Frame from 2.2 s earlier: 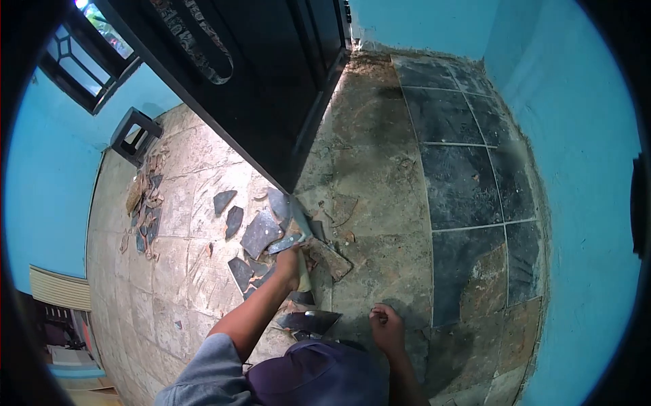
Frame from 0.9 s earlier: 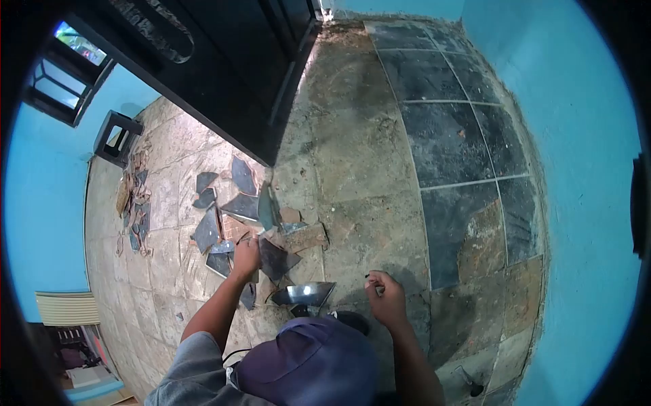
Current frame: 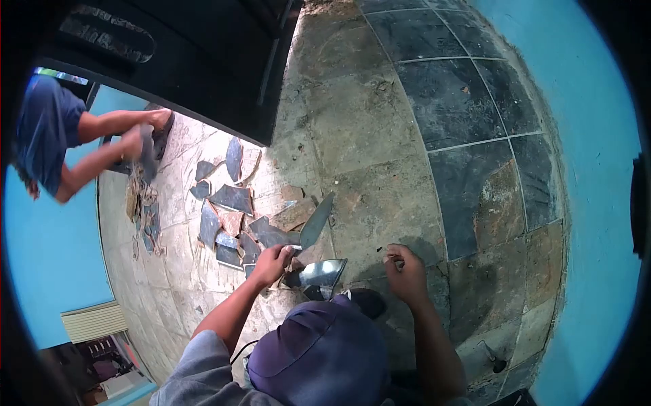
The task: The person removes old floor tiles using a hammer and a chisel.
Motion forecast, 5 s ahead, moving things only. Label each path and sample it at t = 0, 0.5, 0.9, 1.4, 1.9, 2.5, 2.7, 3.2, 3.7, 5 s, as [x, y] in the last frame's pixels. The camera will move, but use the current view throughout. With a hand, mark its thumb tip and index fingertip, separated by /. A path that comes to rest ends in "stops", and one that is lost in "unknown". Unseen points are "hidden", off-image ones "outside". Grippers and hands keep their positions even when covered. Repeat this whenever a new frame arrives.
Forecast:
metal trowel: [313, 225] [266, 215] [291, 247] [318, 298] [269, 261] [282, 275] [250, 263] [255, 249] [245, 187] [213, 247]
glossy dark tile shard: [318, 272] [318, 272] [318, 272] [318, 272] [261, 231] [230, 214] stops
large dark tile shard: [273, 233] [273, 233] [273, 233] [273, 233] [243, 206] [233, 198] [233, 198] [233, 198] [224, 185] [200, 202]
tan tile shard: [295, 214] [251, 208] [211, 186] [211, 186] [211, 186] [211, 186] [211, 186] [211, 186] [211, 186] hidden
left hand: [289, 247]/[287, 254] [256, 241]/[258, 252] [270, 270]/[269, 279] [289, 306]/[281, 306] [249, 280]/[245, 282] [265, 296]/[262, 296] [232, 278]/[228, 280] [243, 275]/[244, 278] [234, 206]/[233, 216] [209, 268]/[211, 275]

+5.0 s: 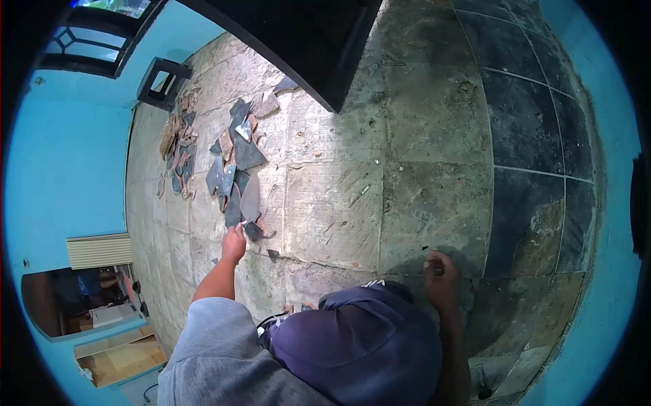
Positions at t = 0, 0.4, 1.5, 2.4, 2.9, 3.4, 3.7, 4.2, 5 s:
metal trowel: [249, 203] [275, 246] [301, 171] hidden hidden hidden hidden hidden hidden
chisel with round hand guard: [484, 388] [484, 388] [484, 388] [485, 388] [489, 384] [488, 368] [490, 385] [518, 362] [404, 323]
left hand: [240, 224]/[239, 231] [254, 264]/[251, 268] [305, 173]/[288, 174] [499, 393]/[506, 387] [488, 398]/[495, 394] [482, 396]/[486, 389] outside/[487, 404] [506, 395]/[513, 388] [409, 350]/[426, 347]
right hand: [427, 265]/[431, 254] [418, 269]/[422, 259] [487, 365]/[491, 357] outside outside outside outside outside outside

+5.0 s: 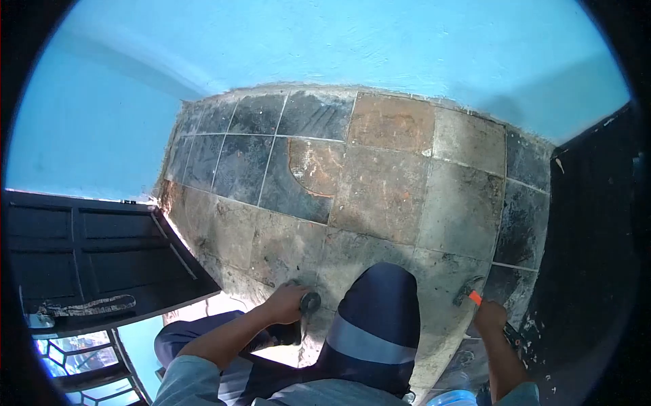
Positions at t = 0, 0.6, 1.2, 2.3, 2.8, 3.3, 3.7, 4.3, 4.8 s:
chisel with round hand guard: [308, 303] [357, 226] [316, 252] [363, 244] [360, 241] [358, 226] stops
claw hammer with orange and black handle: [482, 303] [481, 307] [482, 304] [485, 307] [485, 307] [486, 308] [476, 319] [396, 278] [472, 308]
left hand: [303, 310]/[313, 296] [361, 227]/[360, 215] [331, 252]/[326, 245] [369, 248]/[375, 236] [366, 248]/[369, 239] [370, 231]/[373, 222] stops
right hand: [481, 312]/[483, 308] [485, 316]/[486, 312] [482, 311]/[484, 308] [483, 313]/[485, 310] [482, 313]/[485, 310] [482, 314]/[487, 312] [471, 326]/[476, 325] [392, 278]/[397, 277] [463, 297]/[470, 294]

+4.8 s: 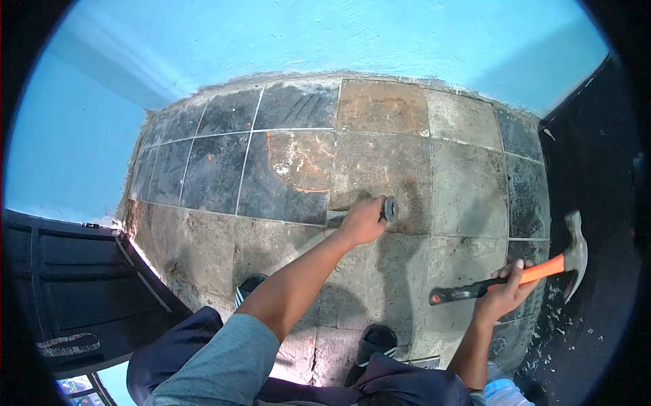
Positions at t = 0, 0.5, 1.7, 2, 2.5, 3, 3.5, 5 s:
chisel with round hand guard: [370, 212] [373, 222] [370, 218] [371, 218] [375, 224] [377, 231] [374, 225] [377, 217]
claw hammer with orange and black handle: [527, 275] [428, 275] [421, 264] [485, 258] [426, 265] [435, 277] [491, 266] [434, 277]
left hand: [382, 218]/[382, 207] [385, 229]/[384, 218] [382, 221]/[380, 212] [382, 223]/[380, 213] [383, 229]/[382, 218] [386, 240]/[386, 231] [384, 231]/[381, 221] [386, 226]/[386, 213]
right hand: [522, 262]/[525, 259] [418, 282]/[421, 276] [414, 266]/[410, 274] [488, 260]/[476, 262] [423, 265]/[415, 274] [434, 274]/[426, 285] [493, 265]/[480, 274] [432, 276]/[425, 284]

